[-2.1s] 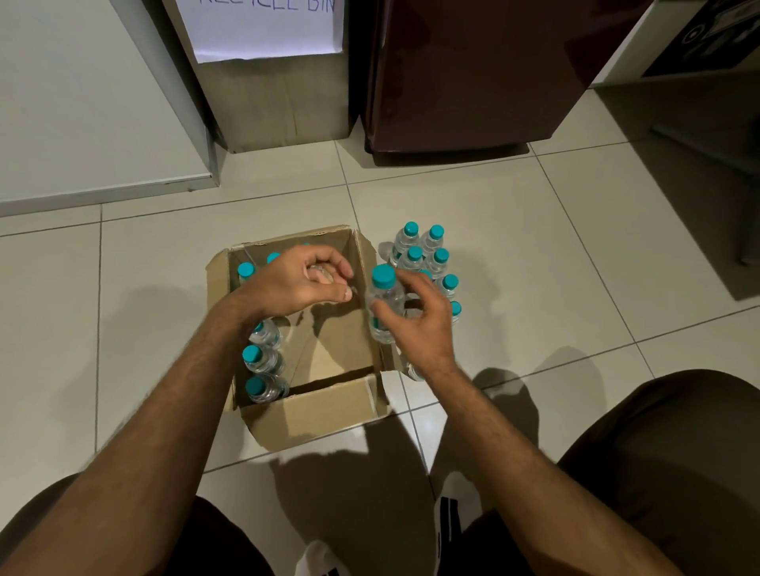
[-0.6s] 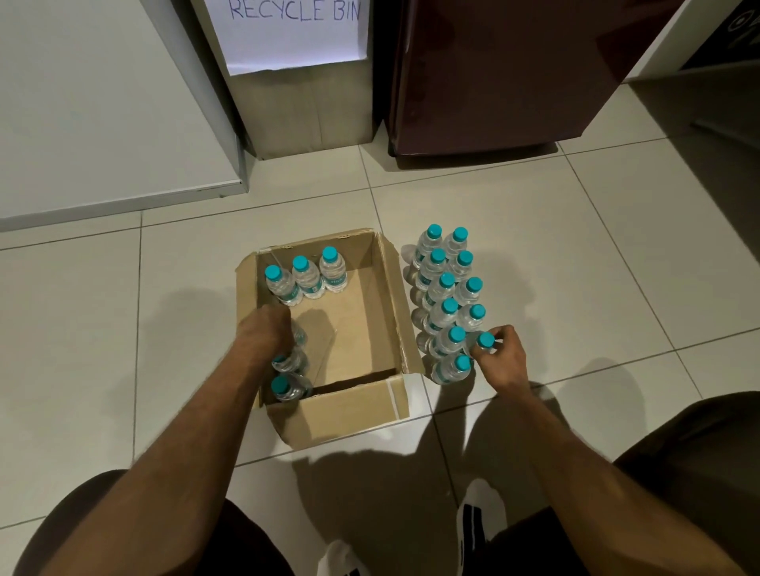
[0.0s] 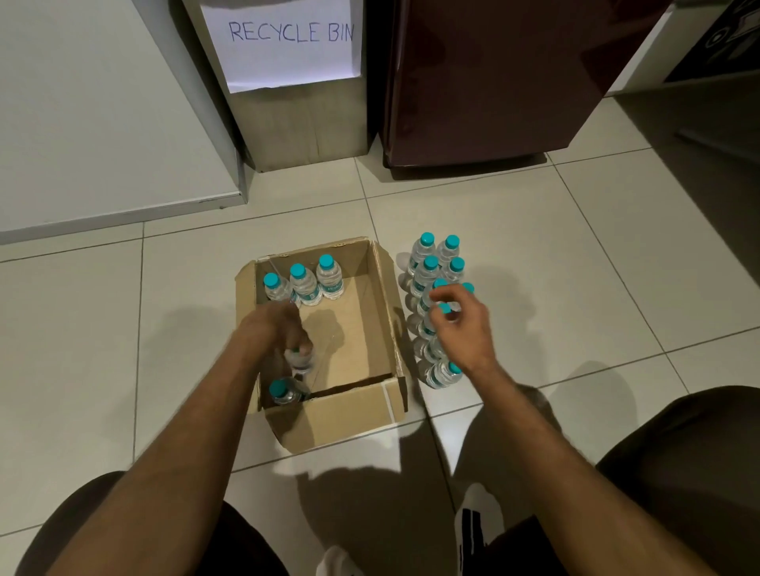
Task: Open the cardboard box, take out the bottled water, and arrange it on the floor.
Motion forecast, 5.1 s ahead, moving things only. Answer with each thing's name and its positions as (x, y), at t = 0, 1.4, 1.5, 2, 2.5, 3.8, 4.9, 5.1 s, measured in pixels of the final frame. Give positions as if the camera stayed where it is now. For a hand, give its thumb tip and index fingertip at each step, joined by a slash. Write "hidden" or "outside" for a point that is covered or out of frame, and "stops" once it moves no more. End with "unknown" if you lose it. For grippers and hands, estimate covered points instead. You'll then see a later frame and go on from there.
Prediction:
water bottle with teal cap: (298, 354) (490, 372) (482, 379) (479, 374) stops
water bottle with teal cap: (290, 339) (290, 339) (290, 339) (290, 339) (287, 337) (446, 223) (472, 245) (470, 250)
left hand: (307, 347)/(299, 336) (348, 299)/(348, 287) (347, 297)/(348, 284) (333, 304)/(332, 291) (291, 334)/(288, 320) (345, 286)/(341, 257) (348, 296)/(346, 263) (342, 300)/(337, 269)
right hand: (424, 309)/(424, 295) (491, 351)/(506, 344) (488, 363)/(501, 355) (471, 372)/(481, 359) (473, 331)/(494, 304) (457, 205)/(466, 196) (470, 236)/(486, 234) (468, 244)/(484, 243)

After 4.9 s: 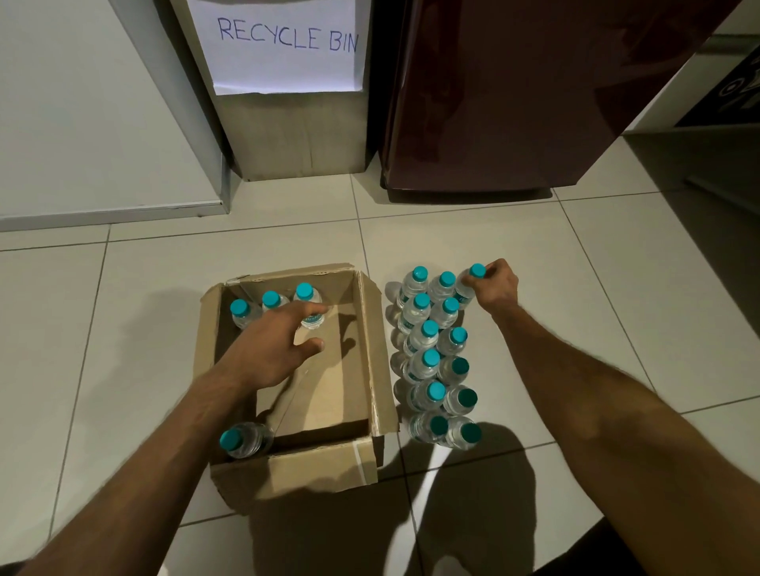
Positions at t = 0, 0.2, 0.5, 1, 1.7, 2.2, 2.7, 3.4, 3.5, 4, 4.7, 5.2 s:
water bottle with teal cap: (243, 439) (243, 439) (243, 439) (249, 434) (316, 341) (476, 268) (481, 309) (471, 318) stops
water bottle with teal cap: (245, 314) (245, 314) (245, 314) (245, 314) (245, 314) (245, 314) (245, 314) (252, 319) (252, 320) (251, 337) (362, 324) (518, 315)
left hand: (321, 340)/(323, 300) (314, 343)/(313, 305) (268, 380)/(265, 363) (261, 431)/(269, 408) (331, 327)/(326, 291) (325, 325)/(329, 295) (312, 343)/(317, 313) (261, 340)/(251, 296) (259, 343)/(250, 296) (261, 344)/(262, 323) (327, 312)/(324, 266) (302, 328)/(300, 287)
right hand: (467, 274)/(484, 273) (464, 283)/(481, 283) (468, 279)/(485, 275) (384, 295)/(383, 281) (306, 351)/(320, 304) (478, 257)/(491, 244) (476, 304)/(493, 290) (461, 313)/(478, 307) (461, 313)/(479, 306) (457, 296)/(475, 269) (366, 316)/(373, 289) (519, 299)/(536, 284)

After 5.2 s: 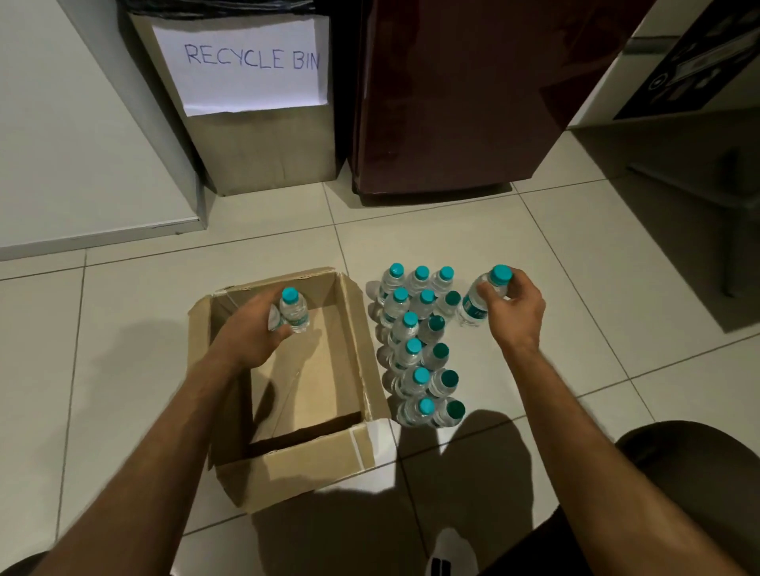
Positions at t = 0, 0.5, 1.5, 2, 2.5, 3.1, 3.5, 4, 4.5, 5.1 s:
water bottle with teal cap: (483, 296) (466, 326) (457, 328) stops
water bottle with teal cap: (272, 316) (269, 314) (271, 330) (279, 343) (320, 333) (400, 301) (485, 315) (465, 350) stops
water bottle with teal cap: (293, 309) (293, 309) (293, 309) (293, 309) hidden hidden hidden (295, 309) (296, 315) (320, 330)
left hand: (291, 329)/(286, 291) (280, 330)/(268, 295) (274, 347)/(275, 324) (285, 334)/(286, 312) (322, 316)/(322, 286) (339, 302)/(339, 278) (309, 315)/(312, 302) (291, 321)/(294, 298) (299, 330)/(296, 304) (322, 317)/(328, 296)
right hand: (484, 283)/(498, 268) (467, 318)/(475, 306) (452, 327)/(456, 318) (460, 314)/(481, 296) (321, 335)/(323, 293) (408, 292)/(416, 268) (490, 299)/(504, 287) (462, 343)/(474, 337) (460, 348)/(475, 339) (346, 336)/(357, 296)

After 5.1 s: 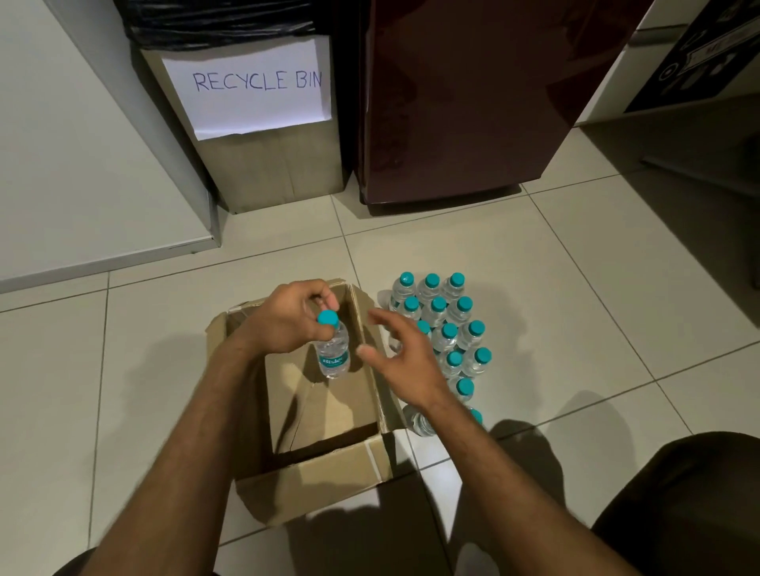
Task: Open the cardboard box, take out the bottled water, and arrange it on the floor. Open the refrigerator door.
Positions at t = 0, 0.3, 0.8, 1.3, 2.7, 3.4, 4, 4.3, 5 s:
water bottle with teal cap: (331, 344) (378, 332) (511, 331) (492, 386) stops
maroon refrigerator door: (481, 97) (481, 97) (481, 97) (481, 97) (481, 97) (481, 97) (481, 97) (481, 97) outside
left hand: (333, 331)/(338, 310) (373, 319)/(378, 294) (354, 334)/(357, 305) (351, 344)/(353, 318) unknown
right hand: (357, 349)/(366, 308) (358, 332)/(372, 294) (504, 321)/(526, 303) (489, 381)/(502, 373) unknown

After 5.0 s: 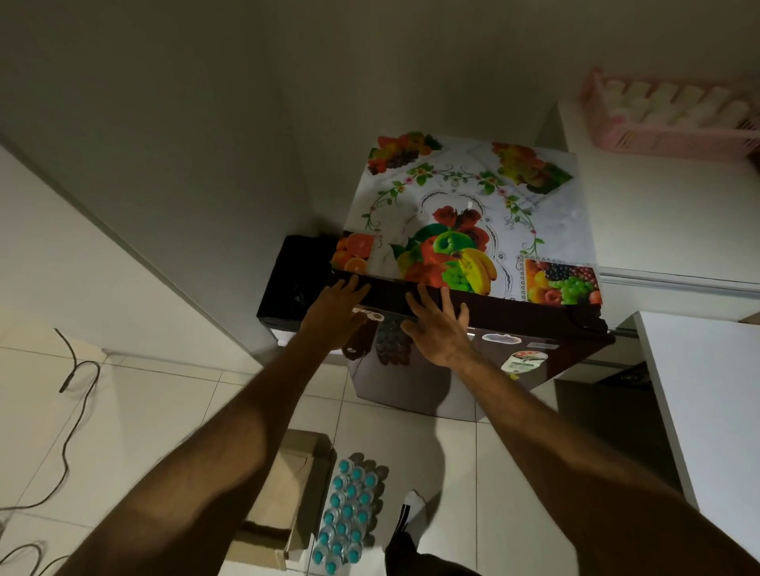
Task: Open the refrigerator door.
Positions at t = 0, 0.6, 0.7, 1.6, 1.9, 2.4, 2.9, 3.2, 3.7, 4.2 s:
maroon refrigerator door: (457, 354) (437, 400) (437, 418) (441, 453) (435, 428) (422, 391) (425, 364) (421, 365) (469, 311) (469, 311)
left hand: (365, 313)/(365, 285) (343, 375)/(358, 349) (343, 397)/(357, 370) (349, 455)/(358, 420) (340, 420)/(345, 394) (331, 341)/(340, 328) (333, 298)/(344, 288) (336, 301)/(346, 289) (344, 459)/(350, 453) (359, 476)/(362, 468)
right hand: (406, 320)/(410, 293) (403, 366)/(409, 342) (405, 382)/(411, 357) (419, 421)/(425, 393) (410, 397)/(418, 374) (402, 348)/(409, 327) (415, 320)/(410, 295) (408, 333)/(409, 301) (383, 463)/(384, 461) (368, 485)/(368, 478)

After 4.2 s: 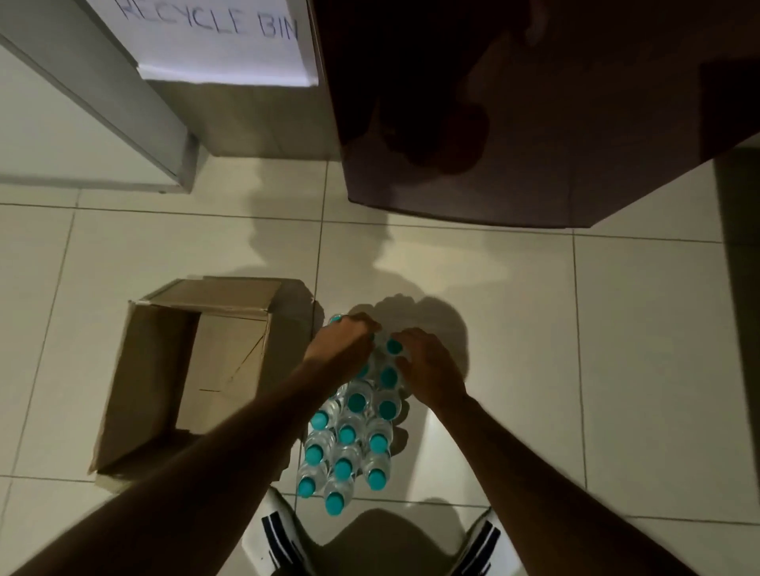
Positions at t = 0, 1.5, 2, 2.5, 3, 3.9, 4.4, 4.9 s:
water bottle with teal cap: (393, 349) (413, 488) (412, 490) (411, 494) stops
water bottle with teal cap: (369, 342) (406, 446) (407, 440) (406, 451) (406, 460) stops
left hand: (372, 337)/(377, 323) (404, 465)/(423, 454) (410, 460)/(424, 443) (485, 444)/(496, 369) unknown
right hand: (394, 353)/(392, 340) (401, 499)/(408, 480) (403, 499)/(415, 474) (515, 513)/(522, 423) unknown

